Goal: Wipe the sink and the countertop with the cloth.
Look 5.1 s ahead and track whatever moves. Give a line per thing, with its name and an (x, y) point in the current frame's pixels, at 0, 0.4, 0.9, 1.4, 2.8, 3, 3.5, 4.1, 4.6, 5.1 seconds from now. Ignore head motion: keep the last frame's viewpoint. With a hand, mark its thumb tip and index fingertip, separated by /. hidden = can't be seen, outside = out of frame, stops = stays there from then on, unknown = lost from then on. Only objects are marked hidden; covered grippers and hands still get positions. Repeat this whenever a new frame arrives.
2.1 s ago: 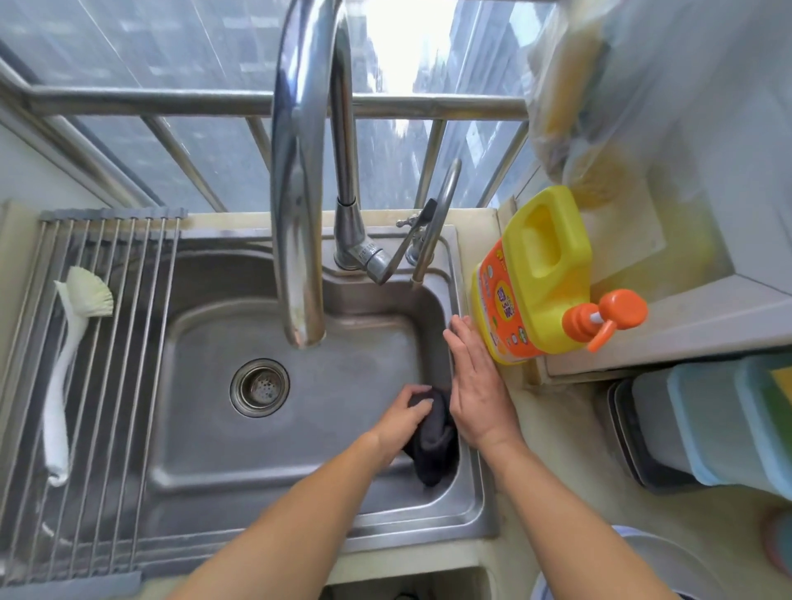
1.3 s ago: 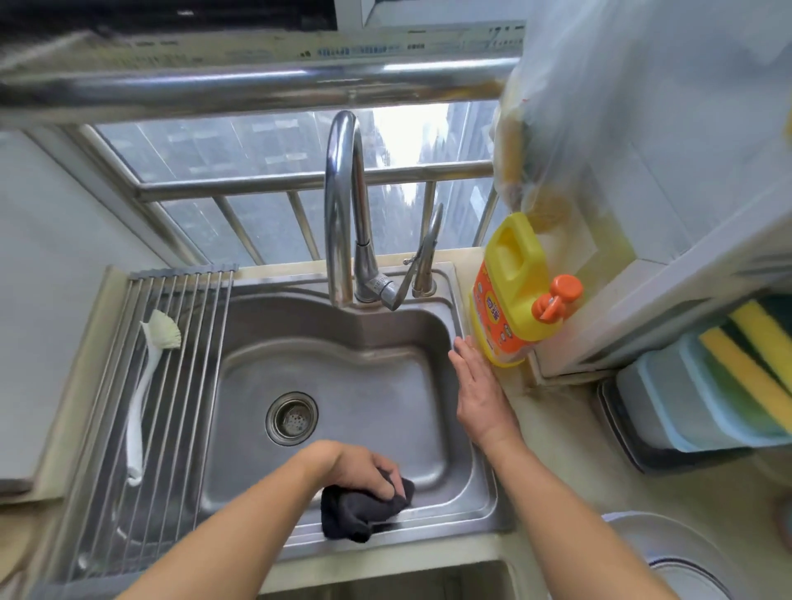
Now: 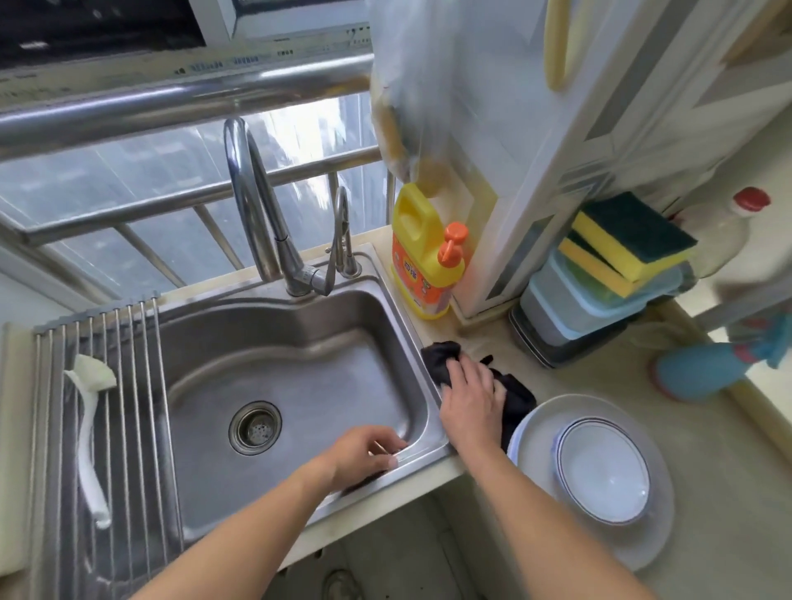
black cloth: (476, 386) (471, 412) (455, 430) (397, 491) (476, 436) (503, 434) (493, 411) (521, 464) (533, 436) (542, 503)
left hand: (395, 461)/(401, 449) (391, 460)/(403, 454) (370, 466)/(371, 467) (303, 497)/(321, 493) (451, 425)/(470, 416) (442, 425)/(459, 420) (438, 436)/(448, 428) (444, 451)/(457, 437) (447, 451)/(455, 436) (456, 452)/(460, 439)
right hand: (447, 391)/(451, 369) (445, 431)/(451, 406) (420, 442)/(428, 421) (357, 496)/(364, 481) (481, 437)/(479, 408) (513, 434)/(509, 398) (478, 400)/(473, 369) (517, 455)/(514, 419) (525, 417)/(508, 385) (521, 484)/(507, 440)

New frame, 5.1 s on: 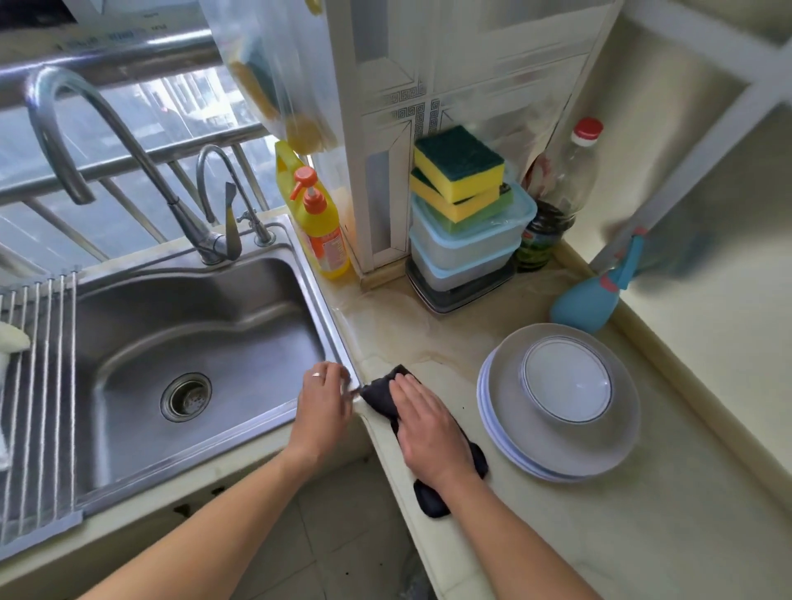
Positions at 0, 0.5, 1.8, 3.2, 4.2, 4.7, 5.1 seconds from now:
black cloth: (423, 438) (476, 458) (531, 560) (618, 582) (537, 584) outside (664, 565)
left hand: (346, 395)/(348, 382) (434, 460)/(419, 368) (443, 495)/(423, 400) (503, 518)/(487, 426) (493, 529)/(490, 431) (557, 530)/(560, 479) (558, 530)/(567, 480)
right hand: (405, 421)/(394, 382) (465, 435)/(452, 395) (527, 528)/(534, 488) (613, 551)/(622, 508) (520, 550)/(505, 502) (704, 592)/(723, 554) (650, 527)/(658, 487)

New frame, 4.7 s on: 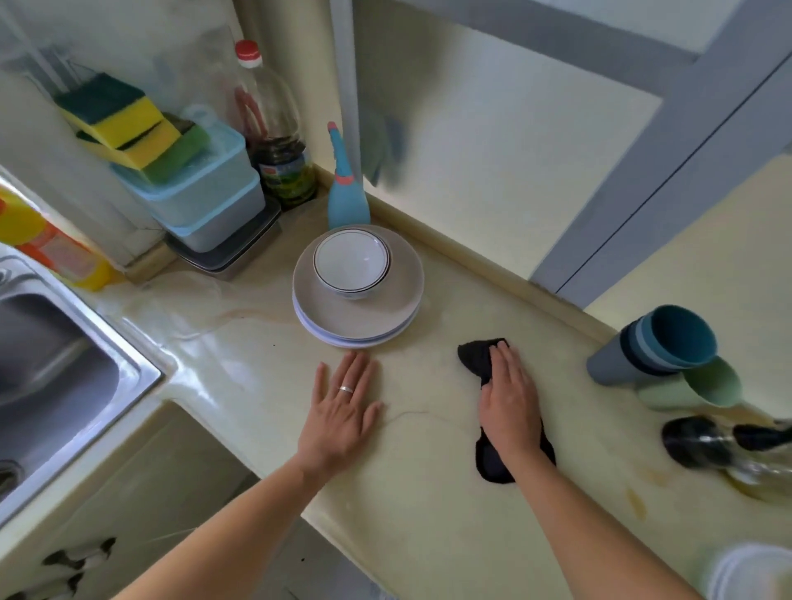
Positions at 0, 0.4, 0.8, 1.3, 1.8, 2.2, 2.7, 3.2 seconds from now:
black cloth: (501, 411) (462, 382) (432, 457) (505, 450) (437, 446) (426, 491) (524, 468) (506, 375)
left hand: (376, 400)/(370, 361) (377, 399)/(373, 359) (365, 408)/(373, 370) (369, 416)/(374, 377) (368, 413)/(374, 379) (368, 433)/(370, 390) (366, 438)/(369, 393) (374, 421)/(378, 376)
right hand: (493, 385)/(496, 353) (445, 361)/(443, 330) (414, 437)/(400, 403) (510, 425)/(519, 390) (412, 436)/(418, 389) (393, 474)/(403, 434) (501, 440)/(510, 406) (481, 353)/(486, 319)

